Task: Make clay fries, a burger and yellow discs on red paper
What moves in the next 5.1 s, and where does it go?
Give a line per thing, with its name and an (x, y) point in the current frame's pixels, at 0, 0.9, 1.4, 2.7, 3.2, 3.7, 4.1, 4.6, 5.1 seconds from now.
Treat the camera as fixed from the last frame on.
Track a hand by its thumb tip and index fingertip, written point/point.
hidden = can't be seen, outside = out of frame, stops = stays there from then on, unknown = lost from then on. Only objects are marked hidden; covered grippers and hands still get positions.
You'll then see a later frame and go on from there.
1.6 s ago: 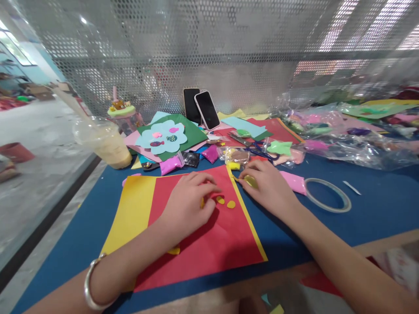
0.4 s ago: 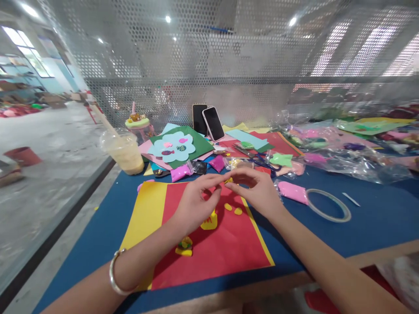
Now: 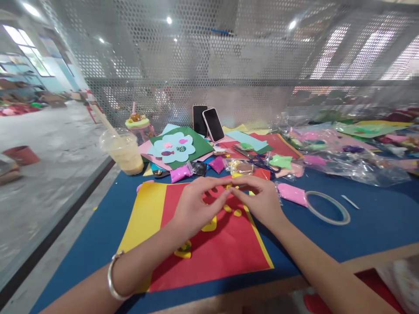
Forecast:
yellow clay disc: (230, 187) (224, 185) (225, 183) (219, 181) (218, 187) (221, 187) (221, 185) (221, 189) (222, 190)
left hand: (227, 191)/(234, 182) (228, 188)/(227, 184) (227, 187)/(224, 181) (222, 186)/(221, 179) (226, 189)/(218, 187) (225, 192)/(225, 186) (226, 188)/(226, 184) (225, 191)/(226, 188) (228, 193)/(224, 185)
right hand: (229, 188)/(227, 185) (232, 190)/(227, 187) (235, 187)/(230, 179) (242, 183)/(239, 173) (241, 189)/(239, 181) (242, 188)/(239, 187) (242, 187)/(237, 186) (239, 182)/(236, 182) (236, 189)/(232, 187)

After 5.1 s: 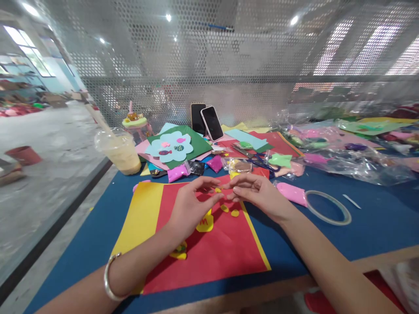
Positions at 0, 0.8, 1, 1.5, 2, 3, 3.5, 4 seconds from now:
yellow clay disc: (218, 190) (214, 183) (217, 186) (227, 188) (223, 191) (223, 190) (222, 190) (224, 184)
left hand: (224, 193)/(220, 185) (218, 186)/(218, 183) (221, 188)/(220, 186) (222, 191)/(219, 190) (227, 192)/(225, 186) (219, 188)/(224, 183) (228, 195)/(229, 186) (224, 186)/(224, 183)
right hand: (232, 190)/(229, 187) (238, 182)/(238, 180) (237, 187)/(237, 184) (228, 192)/(229, 188) (225, 195)/(227, 193) (235, 179)/(221, 174) (224, 191)/(217, 191) (223, 189)/(219, 188)

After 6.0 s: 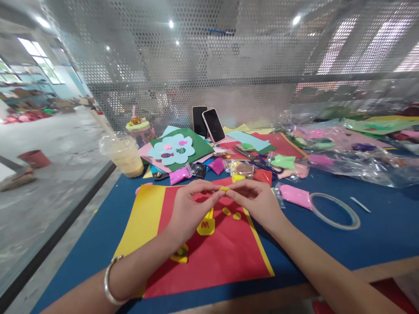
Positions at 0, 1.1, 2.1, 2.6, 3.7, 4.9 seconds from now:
left hand: (225, 192)/(224, 191) (222, 192)/(223, 192) (228, 201)/(228, 190) (227, 192)/(225, 188) (226, 192)/(223, 189) (224, 194)/(223, 191)

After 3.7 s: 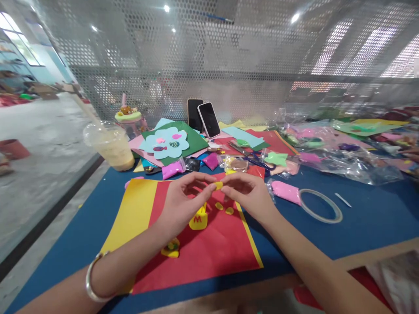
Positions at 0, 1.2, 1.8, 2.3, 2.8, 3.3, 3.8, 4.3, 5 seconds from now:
yellow clay disc: (219, 185) (217, 189) (220, 190) (223, 200) (221, 198) (220, 191) (222, 190) (222, 194) (218, 187)
left hand: (220, 188)/(217, 185) (218, 190)/(217, 187) (222, 188)/(217, 193) (226, 199)/(218, 204) (222, 195)/(217, 201) (220, 189)/(217, 191) (223, 196)/(224, 183) (221, 200)/(225, 191) (217, 193)/(220, 184)
right hand: (219, 192)/(219, 187) (218, 194)/(217, 194) (219, 186)/(221, 190) (231, 176)/(228, 184) (223, 194)/(223, 197) (223, 190)/(223, 190) (224, 189)/(223, 192) (222, 193)/(221, 197) (226, 190)/(221, 185)

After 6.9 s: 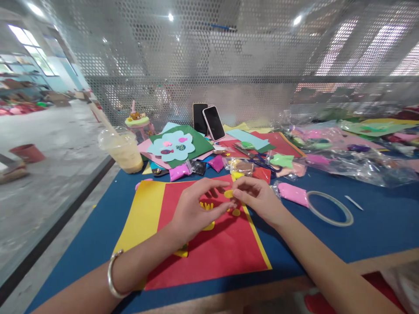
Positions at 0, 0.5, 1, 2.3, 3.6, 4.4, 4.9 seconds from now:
yellow clay disc: (229, 194) (226, 192) (227, 192) (227, 195) (225, 193) (224, 190) (226, 211)
left hand: (233, 204)/(231, 189) (229, 195)/(227, 191) (231, 197)/(227, 194) (226, 191)/(222, 198) (226, 188)/(222, 194) (231, 194)/(226, 198) (216, 200)/(216, 195)
right hand: (230, 193)/(230, 196) (229, 195)/(227, 195) (228, 202)/(230, 195) (226, 200)/(227, 198) (227, 197)/(226, 194) (227, 191)/(227, 194) (226, 211)/(228, 213)

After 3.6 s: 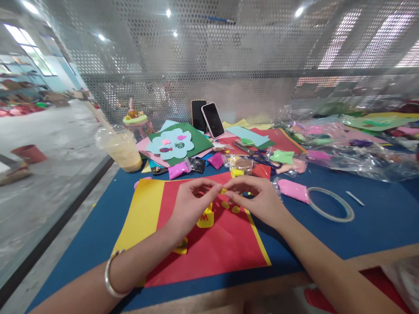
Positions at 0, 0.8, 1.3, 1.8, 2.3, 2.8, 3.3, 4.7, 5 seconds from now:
yellow clay disc: (223, 190) (222, 187) (225, 208) (229, 208) (232, 208) (236, 208) (237, 209) hidden (236, 206)
left hand: (224, 186)/(221, 191) (230, 191)/(225, 195) (214, 197)/(214, 192) (218, 216)/(220, 213) (228, 216)/(224, 212) (232, 212)/(225, 212) (225, 212)/(223, 214) (225, 210)/(223, 212) (217, 206)/(217, 205)
right hand: (225, 194)/(224, 192) (226, 189)/(226, 191) (225, 209)/(227, 210) (229, 214)/(231, 217) (235, 207)/(239, 213) (241, 213)/(237, 214) (237, 214)/(234, 214) (234, 212)/(233, 214) (237, 205)/(238, 208)

